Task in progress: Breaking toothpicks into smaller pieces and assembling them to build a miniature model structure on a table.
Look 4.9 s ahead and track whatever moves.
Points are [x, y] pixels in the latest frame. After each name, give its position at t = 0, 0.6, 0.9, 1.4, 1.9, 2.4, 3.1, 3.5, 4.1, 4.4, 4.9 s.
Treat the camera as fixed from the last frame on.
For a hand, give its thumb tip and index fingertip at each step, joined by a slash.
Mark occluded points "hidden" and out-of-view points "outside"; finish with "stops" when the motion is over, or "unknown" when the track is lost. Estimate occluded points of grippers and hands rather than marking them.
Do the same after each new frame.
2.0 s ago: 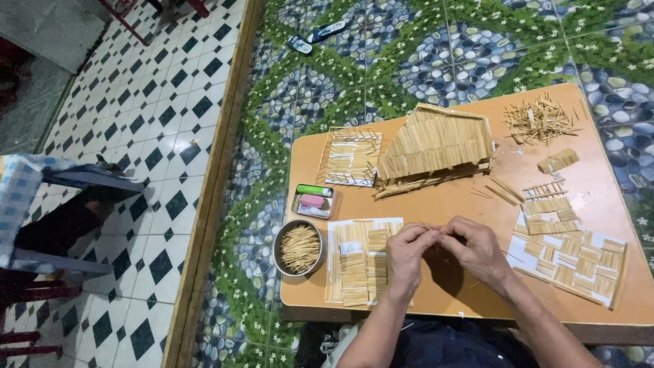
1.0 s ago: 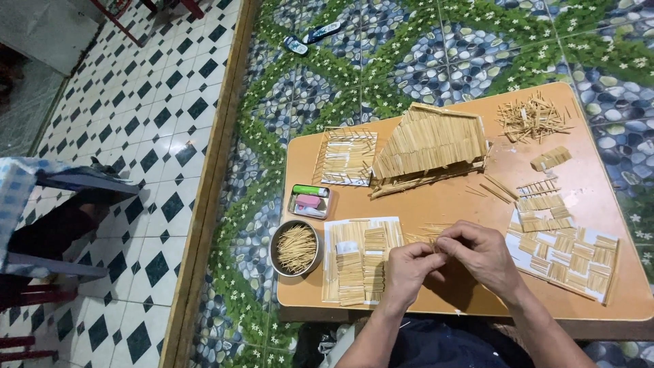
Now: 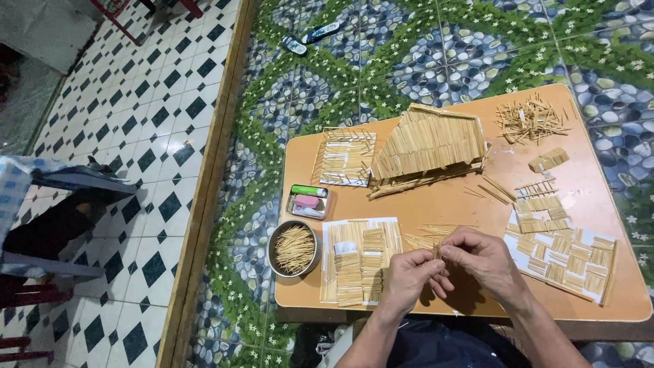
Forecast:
right hand: [443, 250]/[441, 253] [445, 252]/[443, 251] [443, 257]/[440, 237] [442, 257]/[434, 242] [442, 255]/[439, 251] [446, 249]/[454, 255] [443, 252]/[441, 257] [440, 254]/[437, 252] [438, 256]/[438, 260] stops

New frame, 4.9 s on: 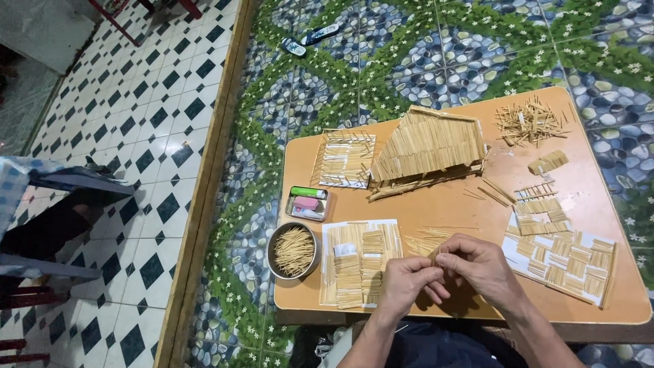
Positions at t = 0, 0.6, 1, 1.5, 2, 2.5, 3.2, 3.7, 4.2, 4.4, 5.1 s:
small bunch of toothpicks: [434, 259] [434, 257] [436, 256] [433, 262] [426, 266] [443, 269] [446, 256] hidden hidden hidden hidden
few thin toothpicks: hidden hidden hidden hidden hidden hidden hidden [385, 259] [432, 245] [433, 244] [424, 241]
left hand: [444, 271]/[445, 276] [442, 267]/[445, 272] [435, 262]/[439, 261] [441, 277]/[445, 279] [436, 279]/[441, 278] [283, 248]/[286, 246] [288, 243]/[292, 240] [388, 263]/[387, 259] [428, 254]/[429, 244] [436, 251]/[433, 243] [411, 230]/[410, 230]
right hand: [438, 256]/[437, 262] [438, 255]/[438, 261] [442, 256]/[440, 257] [435, 266]/[428, 252] [429, 267]/[429, 269] [448, 272]/[444, 268] [450, 259]/[447, 244] [445, 250]/[449, 246] [439, 247]/[441, 250] [437, 250]/[435, 252] [439, 262]/[443, 248]

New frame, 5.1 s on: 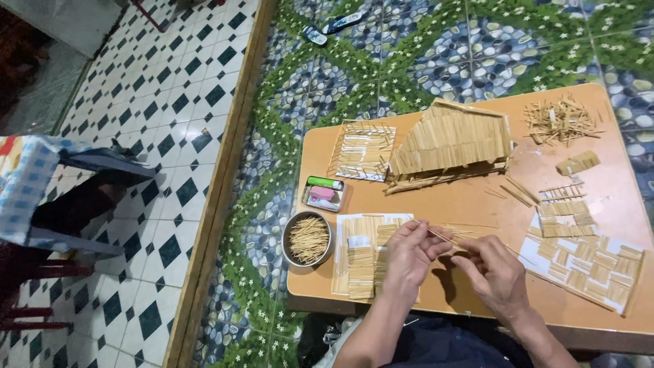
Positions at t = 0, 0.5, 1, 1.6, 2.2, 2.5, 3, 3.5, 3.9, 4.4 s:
few thin toothpicks: [441, 236] [448, 247] [451, 246] [458, 254] [459, 258] [459, 259] [454, 261] hidden hidden hidden
left hand: [428, 225]/[428, 225] [442, 238]/[441, 231] [455, 260]/[451, 242] [462, 267]/[459, 257] [458, 263]/[455, 254] [460, 265]/[459, 255] [459, 269]/[459, 256] [439, 273]/[440, 263] [296, 229]/[301, 226] [385, 256]/[394, 261]
right hand: [455, 258]/[461, 245] [449, 263]/[457, 259] [454, 251]/[454, 258] [461, 250]/[458, 254] [462, 252]/[461, 252] [460, 258]/[458, 236] [458, 259]/[455, 232] [456, 267]/[449, 240] [472, 262]/[468, 247] [467, 274]/[462, 271]

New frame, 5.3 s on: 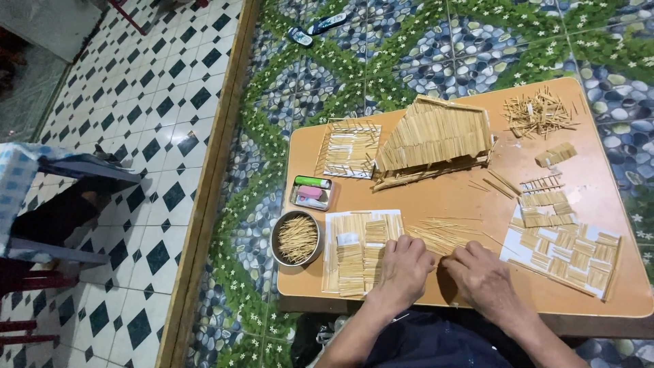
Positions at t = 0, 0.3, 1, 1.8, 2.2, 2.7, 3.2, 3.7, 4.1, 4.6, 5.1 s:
small bundle of toothpicks: hidden [410, 249] [406, 250] [405, 239] [415, 240] [429, 240] [413, 240] hidden hidden hidden [446, 246]
left hand: [426, 260]/[429, 261] [408, 248]/[407, 250] [401, 254]/[405, 251] [401, 246]/[404, 241] [413, 243]/[414, 239] [428, 242]/[428, 242] [414, 243]/[411, 242] [447, 262]/[444, 262] [466, 264]/[470, 265] [439, 240]/[434, 245] [448, 251]/[449, 241]
right hand: [452, 260]/[447, 263] [455, 257]/[449, 258] [445, 240]/[427, 238] [425, 239]/[420, 242] [421, 244]/[425, 247] [492, 199]/[490, 203] [502, 174]/[507, 191] [494, 233]/[499, 240] [497, 246]/[506, 246] [497, 249]/[507, 248] [449, 255]/[456, 261]

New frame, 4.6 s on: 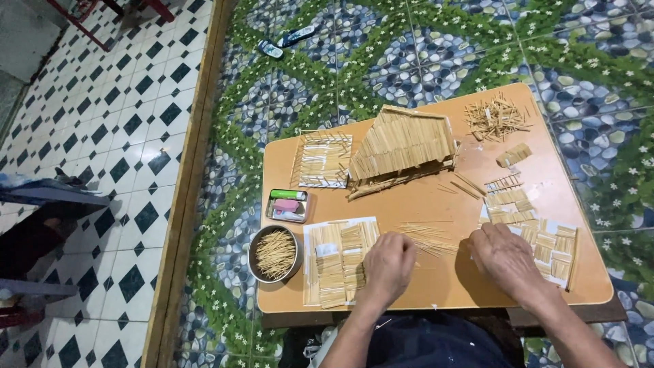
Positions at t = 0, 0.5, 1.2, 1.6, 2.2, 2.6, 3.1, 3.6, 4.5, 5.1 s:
small bundle of toothpicks: hidden [421, 251] [393, 247] [408, 239] [392, 245] [406, 241] [401, 247] [401, 249] [381, 247] [392, 250]
left hand: [413, 245]/[409, 251] [422, 255]/[423, 246] [391, 242]/[392, 242] [408, 243]/[401, 231] [385, 230]/[381, 231] [405, 238]/[402, 235] [395, 236]/[391, 240] [402, 240]/[396, 241] [386, 245]/[387, 237] [395, 252]/[396, 252]
right hand: [469, 249]/[478, 247] [424, 259]/[431, 265] [436, 225]/[430, 227] [423, 238]/[424, 244] [422, 258]/[423, 270] [412, 243]/[411, 250] [404, 254]/[404, 241] [402, 259]/[405, 252] [421, 280]/[426, 281] [435, 284]/[443, 286]

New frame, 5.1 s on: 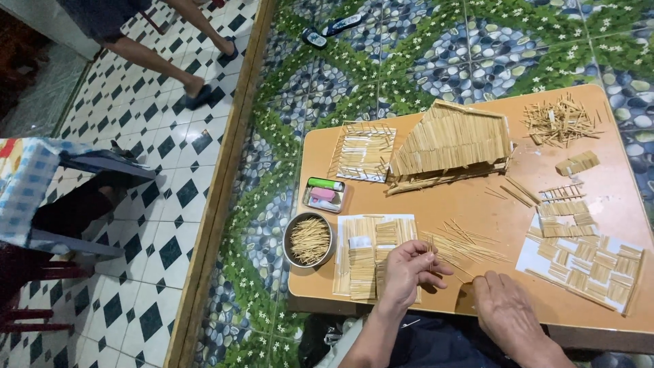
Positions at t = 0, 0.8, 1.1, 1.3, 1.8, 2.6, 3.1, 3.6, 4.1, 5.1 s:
small bundle of toothpicks: [432, 250] [424, 247] [414, 245] [410, 242] [425, 251] [431, 256] [443, 262] [444, 259] [448, 256] [452, 260]
left hand: [435, 253]/[436, 253] [425, 247]/[427, 246] [416, 246]/[414, 245] [411, 243]/[410, 242] [428, 254]/[426, 252] [430, 255]/[427, 255] [444, 259]/[441, 257] [445, 257]/[440, 256] [449, 261]/[446, 258] [458, 270]/[457, 271]
right hand: [472, 292]/[481, 294] [467, 272]/[474, 265] [477, 271]/[476, 271] [471, 278]/[474, 274] [484, 265]/[474, 262] [470, 276]/[469, 270] [456, 268]/[453, 265] [460, 261]/[460, 232] [454, 267]/[452, 254] [456, 262]/[455, 260]

